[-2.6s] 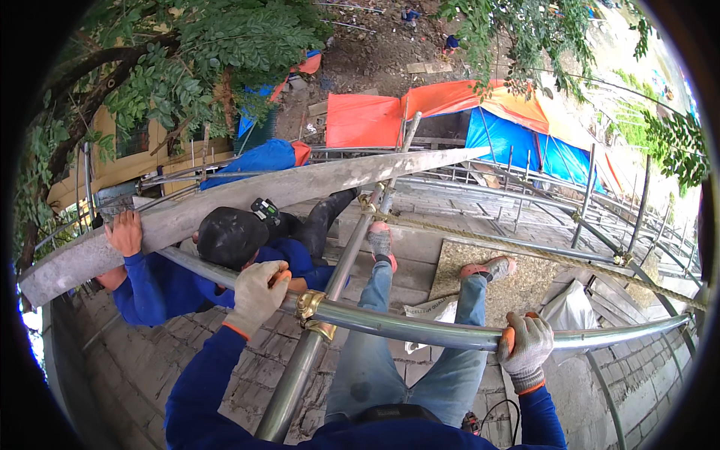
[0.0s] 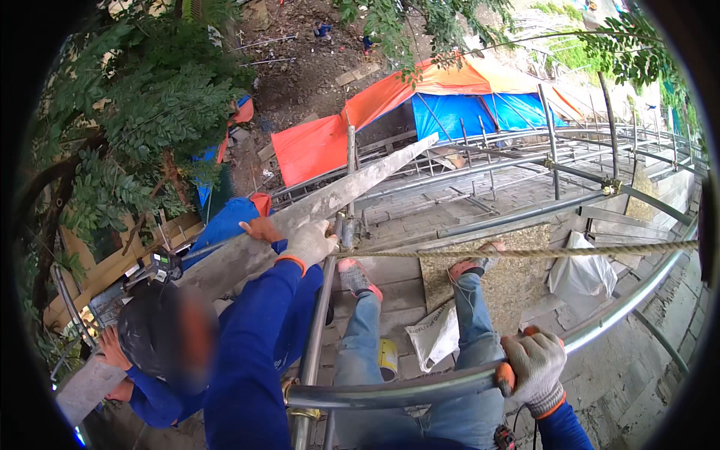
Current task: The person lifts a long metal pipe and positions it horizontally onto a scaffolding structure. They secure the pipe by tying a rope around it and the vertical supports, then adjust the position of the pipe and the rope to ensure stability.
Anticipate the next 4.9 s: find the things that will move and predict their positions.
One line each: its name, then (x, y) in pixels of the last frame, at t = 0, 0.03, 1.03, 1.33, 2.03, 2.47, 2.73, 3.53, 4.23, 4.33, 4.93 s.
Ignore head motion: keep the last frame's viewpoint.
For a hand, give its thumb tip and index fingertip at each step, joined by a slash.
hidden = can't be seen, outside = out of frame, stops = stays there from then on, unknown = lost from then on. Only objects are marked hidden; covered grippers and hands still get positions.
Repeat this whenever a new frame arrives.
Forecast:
long grey metal channel beam: (287, 225) (287, 225) (302, 204) (305, 201) (303, 207) (308, 216) (309, 217) (298, 209) (289, 204) (290, 202) (318, 175)
left hand: (333, 238)/(324, 226) (331, 231)/(321, 219) (273, 225)/(264, 213) (275, 232)/(264, 218) (268, 235)/(263, 226) (266, 244)/(264, 237) (270, 247)/(267, 238) (275, 231)/(273, 224) (285, 229)/(278, 206) (286, 227)/(278, 204) (347, 209)/(339, 199)
right hand: (494, 366)/(506, 343) (495, 366)/(507, 344) (517, 364)/(521, 348) (517, 365)/(520, 348) (517, 363)/(519, 344) (516, 367)/(520, 353) (514, 368)/(521, 356) (519, 366)/(522, 347) stops

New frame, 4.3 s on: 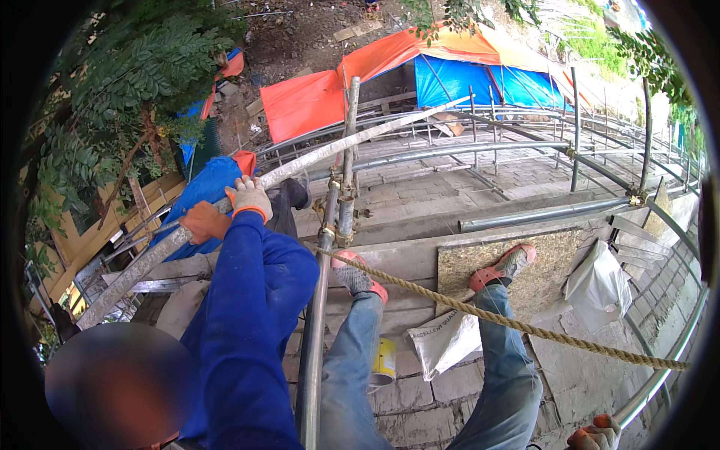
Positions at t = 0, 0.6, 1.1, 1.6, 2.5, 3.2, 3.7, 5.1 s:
long grey metal channel beam: (261, 184) (310, 148) (343, 136) stops
twisted tan rope: (495, 318) (495, 318) (495, 318) (538, 333) (527, 332) (530, 330) (524, 328) (461, 309)
left hand: (260, 209)/(250, 178) (344, 188)/(333, 173) (404, 248)/(393, 230) (371, 233)/(361, 223) (370, 235)/(361, 227) (371, 235)/(361, 225) (373, 234)/(363, 227) (375, 234)/(364, 231)

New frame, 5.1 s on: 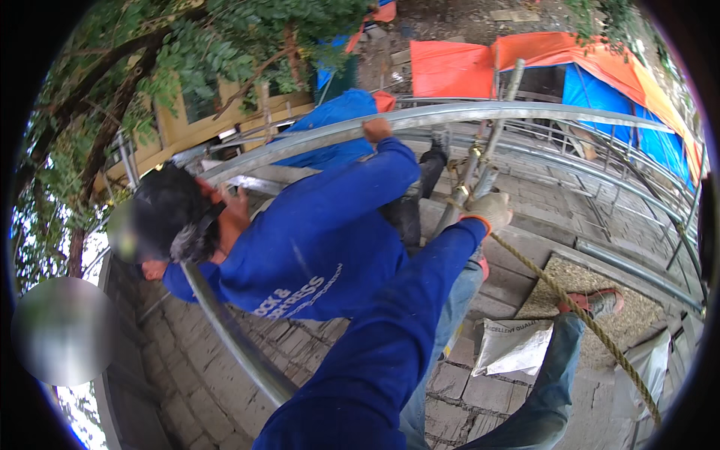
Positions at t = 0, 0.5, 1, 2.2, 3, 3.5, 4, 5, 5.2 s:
twisted tan rope: (574, 307) (588, 287) (595, 300) (581, 350) (580, 371) (571, 372) (613, 408) (591, 345) (590, 329)
left hand: (508, 213)/(498, 206) (515, 212)/(507, 204) (517, 215)/(512, 207) (512, 215)/(504, 201) (518, 216)/(511, 208) (459, 229)/(460, 199) (557, 365)/(576, 335) (609, 401)/(616, 389) (608, 396)/(615, 382)

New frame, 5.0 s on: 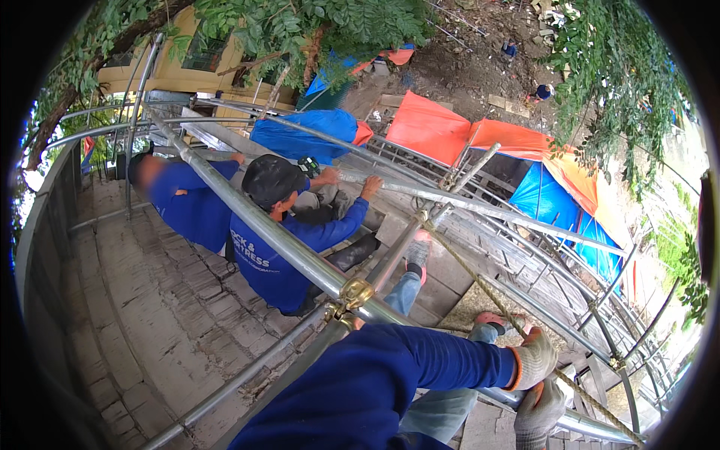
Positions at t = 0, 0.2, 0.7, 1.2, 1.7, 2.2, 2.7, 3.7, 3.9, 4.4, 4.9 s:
twisted tan rope: (512, 321) (509, 317) (556, 375) (554, 374) (557, 373) (557, 374) (561, 364) (505, 368) (517, 348) (494, 335) (456, 350)
left hand: (533, 364)/(537, 355) (529, 368)/(533, 359) (531, 368)/(543, 353) (529, 368)/(541, 353) (533, 368)/(545, 353) (532, 369)/(545, 354) (538, 361)/(541, 345) (389, 255)/(385, 244) (397, 247)/(395, 240) (396, 228)/(393, 223) (382, 213)/(377, 213)
right hand: (537, 385)/(538, 391) (536, 387)/(537, 385) (520, 395)/(530, 387) (519, 392)/(527, 386) (527, 389)/(531, 389) (529, 387)/(531, 390) (531, 386)/(532, 387) (528, 388)/(530, 388) (531, 391)/(531, 390) (541, 398)/(534, 392) (540, 407)/(534, 400)

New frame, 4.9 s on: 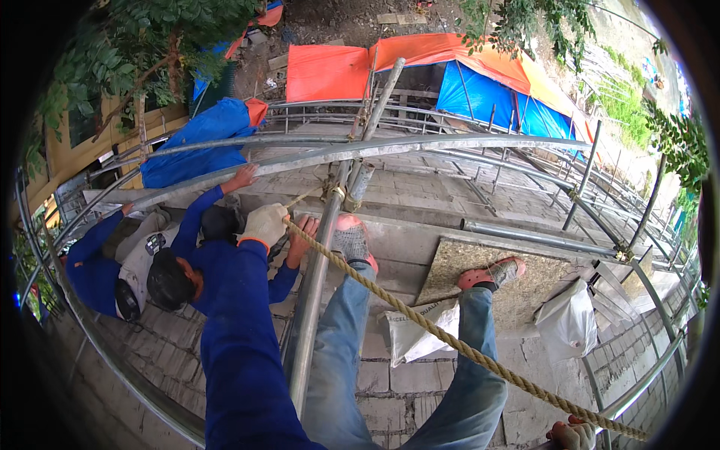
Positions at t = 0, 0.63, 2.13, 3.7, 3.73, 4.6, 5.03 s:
twisted tan rope: (450, 339) (422, 346) hidden (695, 175) (695, 166) hidden hidden
left hand: (287, 219)/(281, 221) (232, 243)/(231, 248) (665, 78)/(645, 83) unknown
right hand: (567, 449)/(560, 425) (566, 439)/(559, 419) (628, 375)/(628, 371) (617, 381)/(621, 376) (616, 381)/(621, 377) (619, 383)/(619, 377) (618, 375)/(621, 371)

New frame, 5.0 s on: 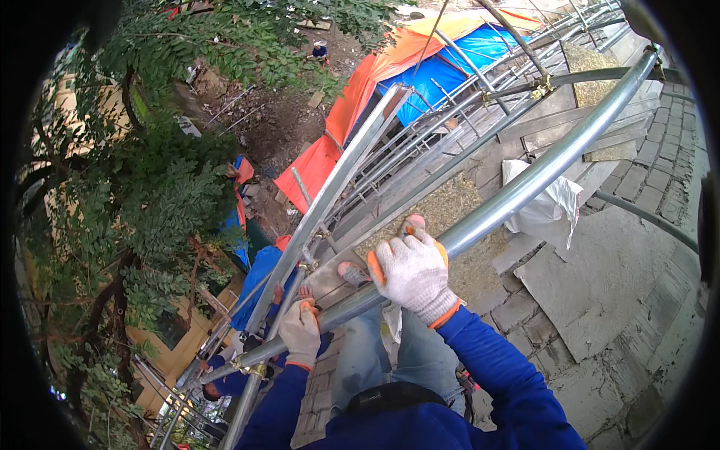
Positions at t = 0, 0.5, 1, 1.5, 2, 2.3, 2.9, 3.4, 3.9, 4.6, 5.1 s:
left hand: (305, 305)/(311, 304) (330, 294)/(326, 289) (276, 310)/(278, 312) (279, 298)/(283, 302) (277, 304)/(280, 306) (276, 311)/(273, 304) (279, 316)/(276, 311) (282, 310)/(281, 310) (277, 314)/(275, 310) (274, 309)/(274, 308) (278, 308)/(278, 307)
right hand: (375, 260)/(385, 252) (406, 229)/(419, 225) (431, 197)/(448, 198) (452, 165)/(471, 169) (457, 175)/(475, 181) (445, 188)/(462, 194) (446, 203)/(460, 206) (458, 181)/(477, 184) (448, 195)/(461, 202) (453, 192)/(466, 192) (451, 180)/(467, 187)

